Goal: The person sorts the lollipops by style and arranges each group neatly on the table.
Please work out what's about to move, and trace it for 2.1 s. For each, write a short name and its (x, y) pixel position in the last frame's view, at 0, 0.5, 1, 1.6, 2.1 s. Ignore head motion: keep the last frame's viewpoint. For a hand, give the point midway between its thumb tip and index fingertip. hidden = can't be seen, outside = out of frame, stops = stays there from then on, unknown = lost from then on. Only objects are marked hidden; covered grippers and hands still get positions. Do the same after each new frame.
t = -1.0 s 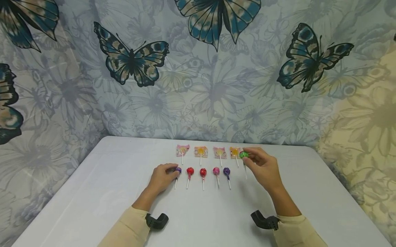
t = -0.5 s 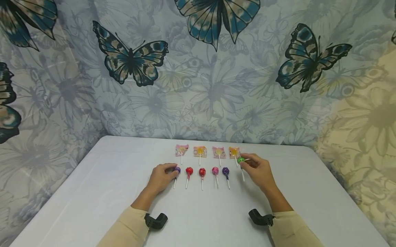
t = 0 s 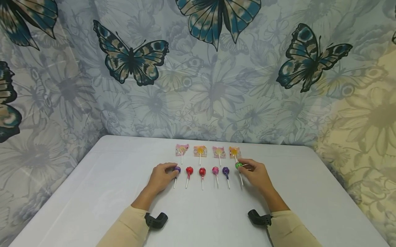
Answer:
green round lollipop: (239, 167) (237, 171) (236, 172) (234, 171) (232, 172)
right hand: (244, 165) (244, 169) (243, 170) (241, 168) (238, 171)

